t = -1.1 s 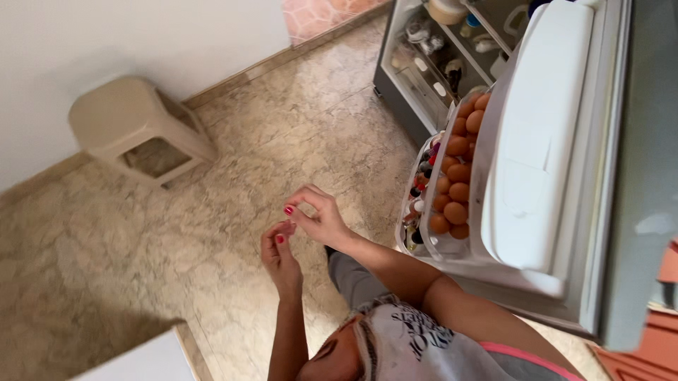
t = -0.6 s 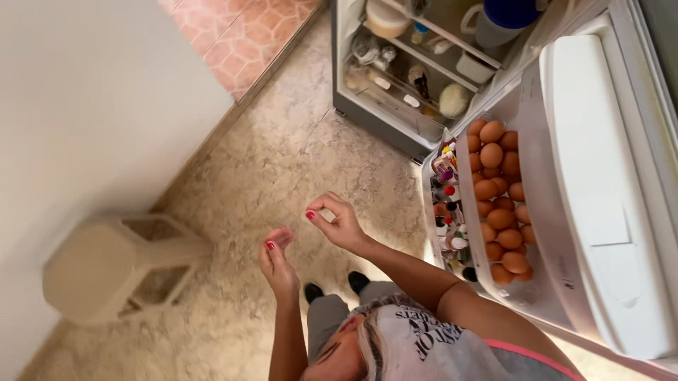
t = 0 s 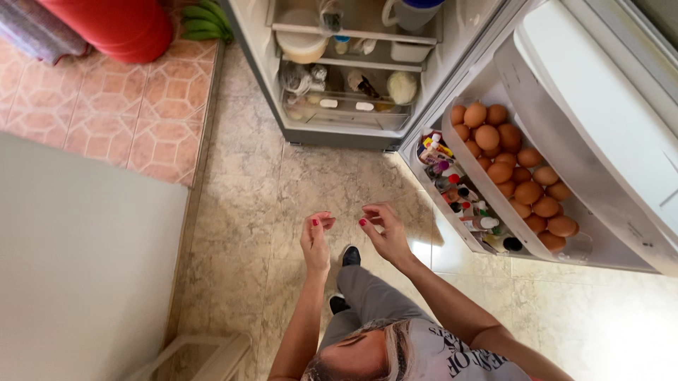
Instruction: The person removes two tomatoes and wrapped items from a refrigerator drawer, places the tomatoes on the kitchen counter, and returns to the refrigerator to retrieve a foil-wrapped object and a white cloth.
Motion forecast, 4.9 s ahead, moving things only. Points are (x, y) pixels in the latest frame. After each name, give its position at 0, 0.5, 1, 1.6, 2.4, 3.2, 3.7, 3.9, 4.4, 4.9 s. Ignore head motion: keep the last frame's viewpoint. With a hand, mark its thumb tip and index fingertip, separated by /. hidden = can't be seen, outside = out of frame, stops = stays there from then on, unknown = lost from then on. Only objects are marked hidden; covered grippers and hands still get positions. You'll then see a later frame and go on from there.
foil-wrapped bundle: (318, 77) (318, 77) (318, 77) (318, 77) (320, 87) (319, 111) (330, 121) (331, 120) stops
white cloth: (366, 45) (366, 45) (366, 45) (366, 45) (366, 45) (366, 45) (370, 53) (377, 56) (380, 63) (379, 67)
left hand: (315, 219)/(328, 215) (330, 139)/(340, 138) (310, 130)/(316, 128) (313, 116)/(295, 100) (305, 98)/(288, 80) (303, 103)/(318, 104) (323, 113)/(335, 110) (324, 111)/(336, 109) stops
right hand: (361, 219)/(364, 208) (363, 160)/(367, 153) (338, 140)/(343, 134) (328, 131)/(330, 124) (317, 100)/(313, 85) (316, 125)/(313, 109) (366, 58)/(377, 47) (377, 62)/(382, 52) (381, 75)/(386, 69) (372, 87)/(371, 84)

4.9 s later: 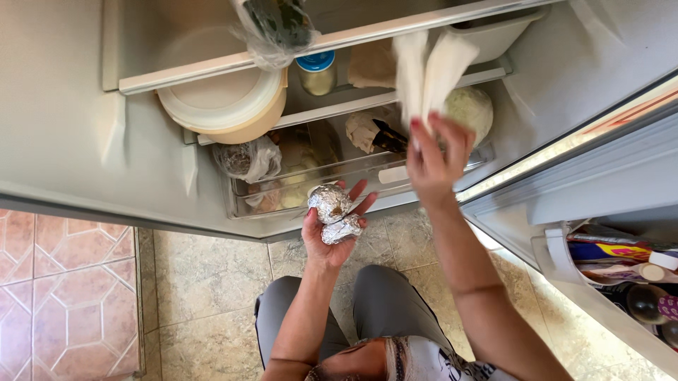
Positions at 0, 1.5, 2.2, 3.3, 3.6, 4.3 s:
foil-wrapped bundle: (335, 213) (307, 256) hidden hidden hidden hidden
white cloth: (427, 76) (299, 209) (289, 240) (276, 218) (276, 220) (260, 292)
beige paper-wrapped packet: (372, 66) (329, 256) (311, 281) (297, 271) (296, 272) (287, 291)
cucumber in clear plastic bag: (276, 23) (276, 23) (276, 23) (276, 23) (312, 30) (314, 252)
left hand: (311, 210)/(343, 182) (276, 256)/(308, 237) (297, 298)/(305, 266) (282, 288)/(287, 241) (280, 290)/(287, 246) (275, 306)/(275, 286)
right hand: (415, 129)/(411, 123) (350, 311)/(326, 274) (393, 166)/(391, 148) unknown

